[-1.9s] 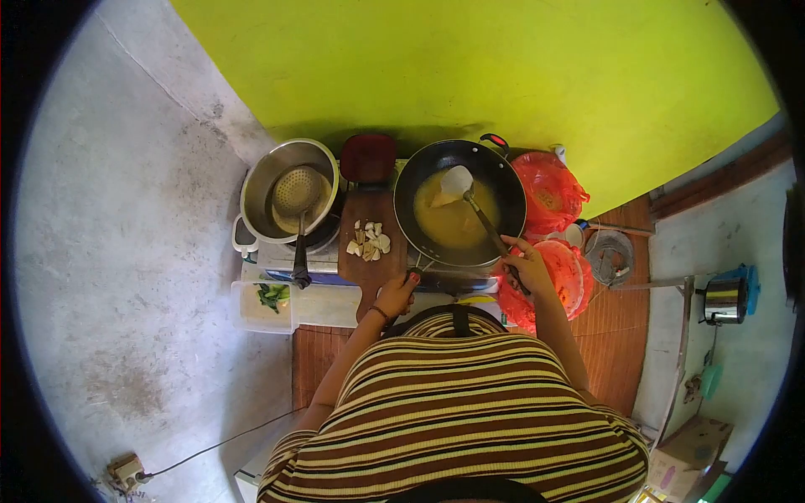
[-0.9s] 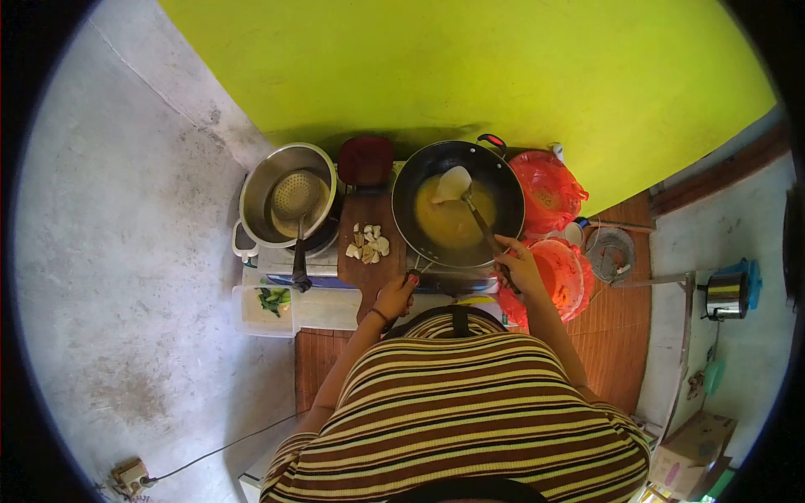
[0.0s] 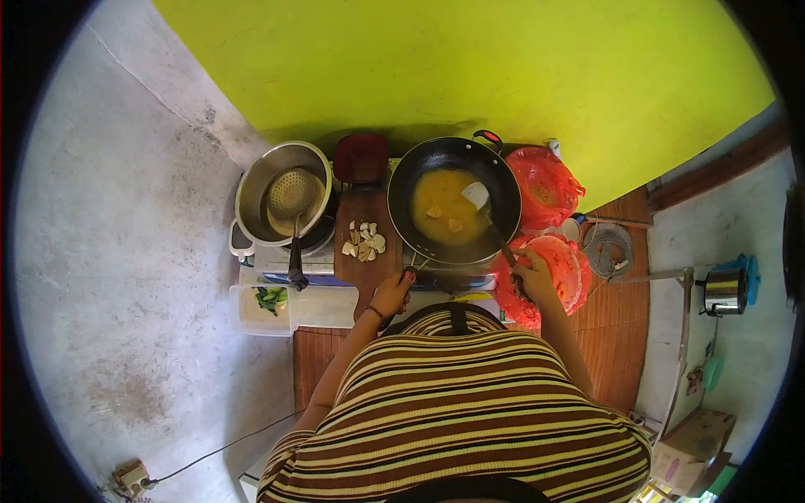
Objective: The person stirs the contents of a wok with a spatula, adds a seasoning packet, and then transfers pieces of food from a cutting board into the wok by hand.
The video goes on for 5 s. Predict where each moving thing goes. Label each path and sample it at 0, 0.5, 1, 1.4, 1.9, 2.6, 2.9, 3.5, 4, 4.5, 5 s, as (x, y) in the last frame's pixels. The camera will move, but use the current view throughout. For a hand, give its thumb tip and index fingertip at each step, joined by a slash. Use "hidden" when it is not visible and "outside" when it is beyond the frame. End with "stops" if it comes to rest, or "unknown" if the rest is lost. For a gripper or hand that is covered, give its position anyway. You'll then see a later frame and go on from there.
metal spatula with dark handle: (494, 235) (485, 223) (495, 244) (480, 225) (497, 240) (476, 232) (481, 228) (507, 249) (493, 229) (496, 242) (484, 242)
right hand: (515, 267)/(513, 252) (507, 263)/(506, 244) (509, 262)/(506, 250) (504, 264)/(501, 247) (510, 263)/(509, 252) (501, 272)/(498, 253) (506, 273)/(503, 252) (537, 284)/(530, 261) (520, 273)/(520, 253) (511, 266)/(510, 255) (514, 282)/(509, 263)

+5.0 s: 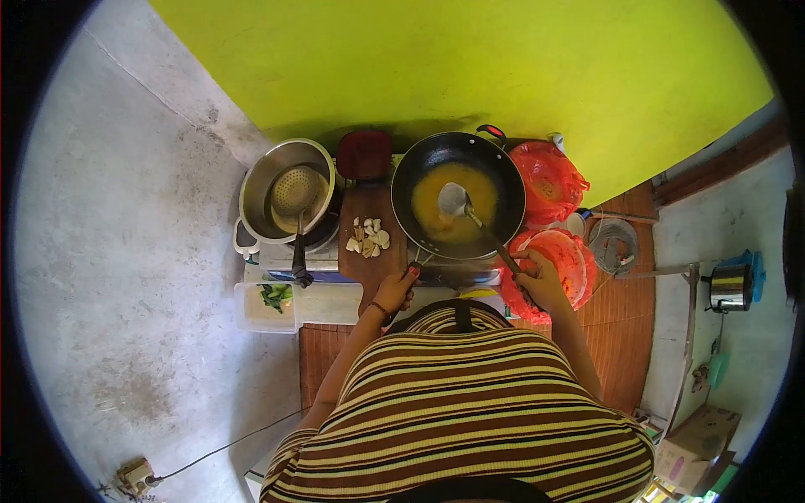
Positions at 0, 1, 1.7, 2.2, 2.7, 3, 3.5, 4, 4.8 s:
metal spatula with dark handle: (488, 236) (497, 229) (502, 229) (489, 212) (496, 229) (489, 216) (504, 232) (491, 215) (509, 223)
right hand: (518, 277)/(513, 258) (514, 255)/(511, 243) (511, 250)/(511, 240) (503, 246)/(505, 230) (510, 250)/(509, 241) (506, 244)/(506, 231) (516, 257)/(516, 247) (510, 243)/(508, 233) (520, 252)/(519, 238)

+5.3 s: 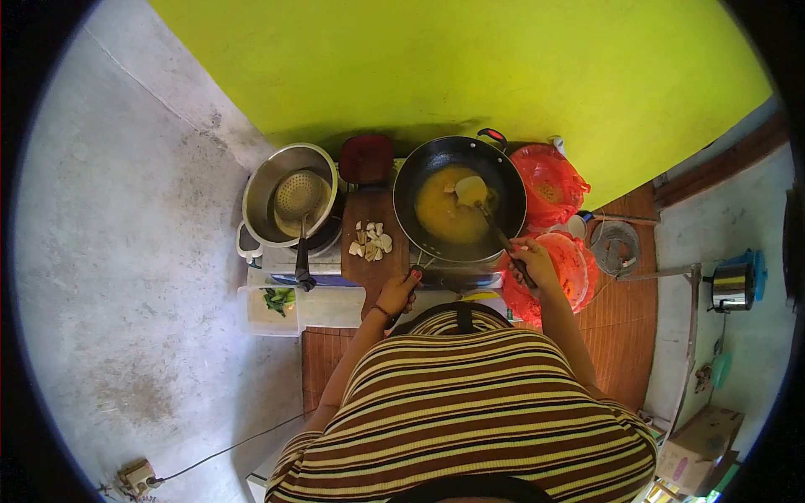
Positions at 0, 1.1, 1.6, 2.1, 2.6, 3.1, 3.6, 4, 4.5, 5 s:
metal spatula with dark handle: (497, 230) (492, 218) (503, 214) (495, 254) (488, 243) (493, 238) (496, 237) (485, 205) (486, 215) (499, 234)
right hand: (514, 251)/(511, 242) (512, 241)/(510, 233) (513, 244)/(515, 230) (512, 273)/(509, 261) (511, 285)/(510, 266) (508, 274)/(509, 256) (508, 259)/(509, 246) (500, 238)/(500, 223) (513, 255)/(509, 236) (517, 257)/(514, 246)

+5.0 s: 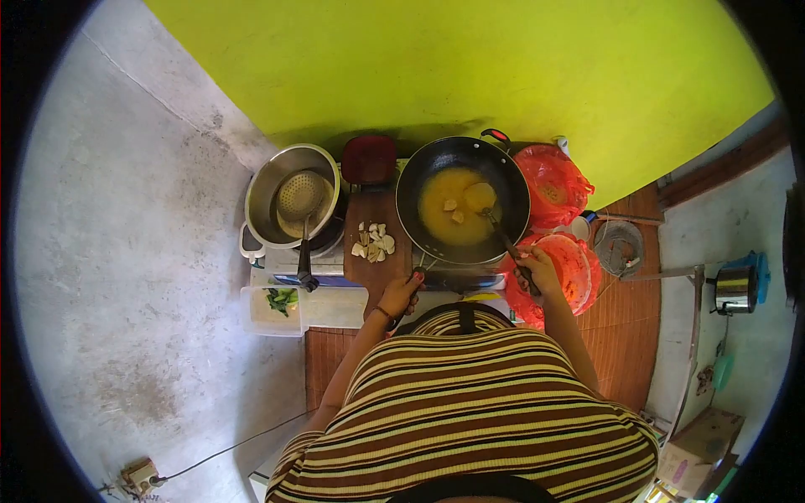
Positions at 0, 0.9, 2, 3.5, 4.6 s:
right hand: (520, 260)/(517, 249) (517, 259)/(515, 248) (513, 264)/(511, 251) (521, 287)/(515, 267) (517, 266)/(517, 246)

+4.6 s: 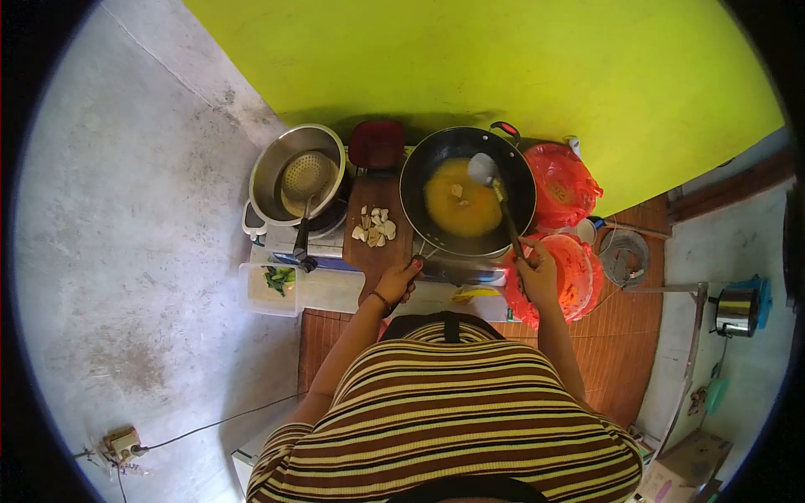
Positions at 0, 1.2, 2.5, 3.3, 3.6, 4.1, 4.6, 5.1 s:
metal spatula with dark handle: (506, 214) (513, 230) (489, 211) (509, 224) (493, 219) (493, 204) (498, 220) (487, 223)
right hand: (517, 261)/(519, 241) (524, 257)/(522, 244) (510, 228)/(505, 220) (528, 247)/(524, 235) (517, 247)/(511, 234) (513, 247)/(511, 229) (513, 251)/(512, 238) (507, 257)/(506, 245)

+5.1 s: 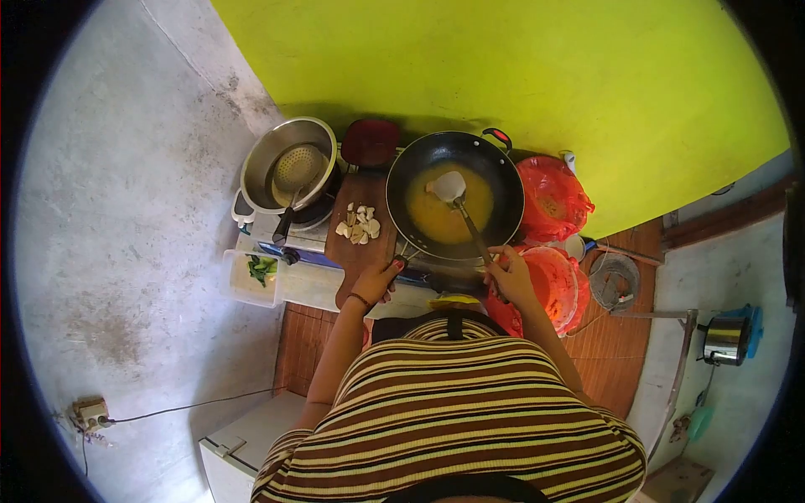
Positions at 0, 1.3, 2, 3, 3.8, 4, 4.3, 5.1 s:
yellow seasoning packet: (455, 301) (439, 310) (565, 284) (569, 230) (562, 226) (560, 222) (552, 224) (533, 233)
left hand: (400, 265)/(398, 273) (428, 309)/(426, 292) (561, 262)/(566, 259) (564, 225)/(566, 217) (541, 224)/(549, 216) (545, 257)/(551, 252) (546, 278)/(550, 273) (535, 272)/(541, 263)
right hand: (488, 264)/(489, 252) (456, 312)/(456, 309) (597, 274)/(598, 264) (580, 225)/(580, 220) (585, 225)/(586, 222) (587, 223)/(588, 220) (572, 224)/(573, 223) (549, 228)/(544, 225)

